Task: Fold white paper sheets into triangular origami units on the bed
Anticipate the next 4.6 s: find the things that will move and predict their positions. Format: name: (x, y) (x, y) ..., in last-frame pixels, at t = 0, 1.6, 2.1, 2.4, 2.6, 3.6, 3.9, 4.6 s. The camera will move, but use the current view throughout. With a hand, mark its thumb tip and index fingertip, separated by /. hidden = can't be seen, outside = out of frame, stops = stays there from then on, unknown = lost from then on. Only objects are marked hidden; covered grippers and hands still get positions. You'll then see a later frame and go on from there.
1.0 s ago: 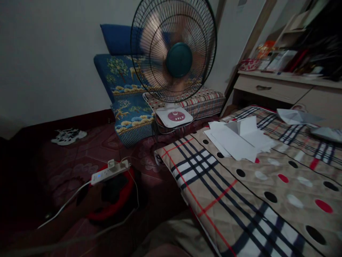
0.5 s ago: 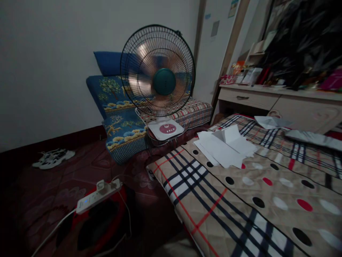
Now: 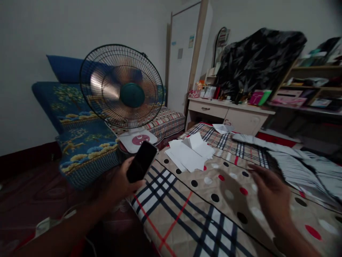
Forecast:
black smartphone: (142, 162) (181, 162) stops
left hand: (143, 180)/(134, 160) (172, 161)/(174, 158) (171, 160)/(173, 158) unknown
right hand: (239, 170)/(236, 166) (180, 180)/(189, 160) (181, 179)/(191, 162) (181, 180)/(191, 162) (181, 181)/(191, 162) (181, 173)/(189, 162) (181, 173)/(189, 163) (184, 170)/(190, 152)

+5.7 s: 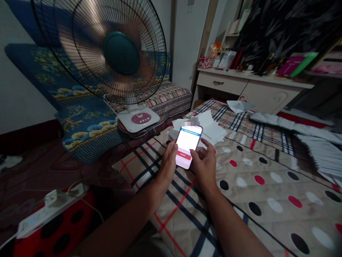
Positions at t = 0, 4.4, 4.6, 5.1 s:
left hand: (177, 144)/(180, 140) outside unknown
right hand: (192, 149)/(201, 139) (201, 187)/(201, 170) unknown

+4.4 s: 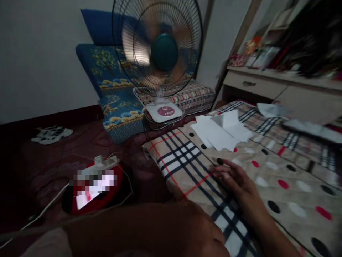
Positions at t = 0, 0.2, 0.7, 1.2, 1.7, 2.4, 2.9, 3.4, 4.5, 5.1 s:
creased white paper sheet: (228, 121) (228, 121) (228, 121) (227, 121) (226, 122) (317, 180) (316, 170) (302, 179) (288, 178) (279, 178)
left hand: (220, 226)/(218, 217) (278, 172)/(294, 184) (229, 111)/(222, 107) (220, 115)/(217, 117) (220, 120)/(219, 120) (326, 170)/(318, 172) (319, 146)/(309, 149) (276, 149)/(267, 147) (269, 172)/(284, 149) (279, 180)/(284, 170)

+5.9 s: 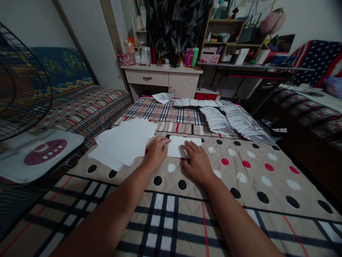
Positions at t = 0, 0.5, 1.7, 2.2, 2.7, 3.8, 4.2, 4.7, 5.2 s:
creased white paper sheet: (182, 146) (194, 140) (186, 150) (183, 146) stops
left hand: (167, 145)/(172, 141) (176, 150)/(181, 136) (172, 155)/(182, 156) (175, 155)/(181, 157) (176, 160)/(183, 160) (180, 153)/(178, 156) (179, 153)/(171, 156) (178, 152)/(173, 154) (175, 153)/(171, 156)
right hand: (186, 160)/(181, 146) (201, 144)/(201, 139) (196, 147)/(200, 138) (191, 151)/(191, 148) (190, 154)/(192, 152) stops

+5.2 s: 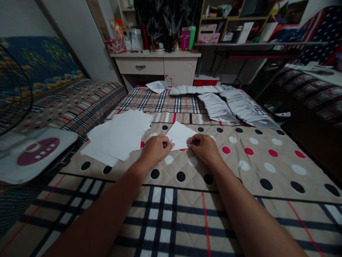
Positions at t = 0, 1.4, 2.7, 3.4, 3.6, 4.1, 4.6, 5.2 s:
left hand: (173, 144)/(168, 148) (172, 144)/(169, 143) (174, 144)/(174, 143) (172, 134)/(166, 134) (168, 129)/(161, 134) (168, 143)/(166, 137) (173, 130)/(174, 123) (180, 149)/(176, 142)
right hand: (190, 146)/(189, 144) (186, 146)/(188, 145) (186, 145)/(188, 145) (186, 146)/(189, 146) (186, 145)/(189, 145) (191, 137)/(196, 129) (197, 141)/(193, 138) (199, 146)/(192, 138)

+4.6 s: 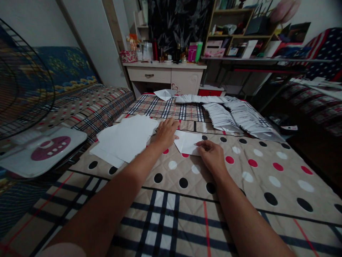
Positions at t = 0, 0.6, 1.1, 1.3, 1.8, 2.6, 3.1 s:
left hand: (177, 137)/(179, 130) (183, 156)/(180, 149) (180, 151)/(180, 153) (180, 154)/(181, 153) (181, 153)/(181, 153) (183, 151)/(179, 153) (183, 153)/(181, 148)
right hand: (201, 149)/(196, 145) (202, 154)/(196, 146) (203, 154)/(194, 147) (196, 153)/(192, 150) (193, 151)/(190, 154) (190, 145)/(191, 145) (189, 143)/(191, 144)

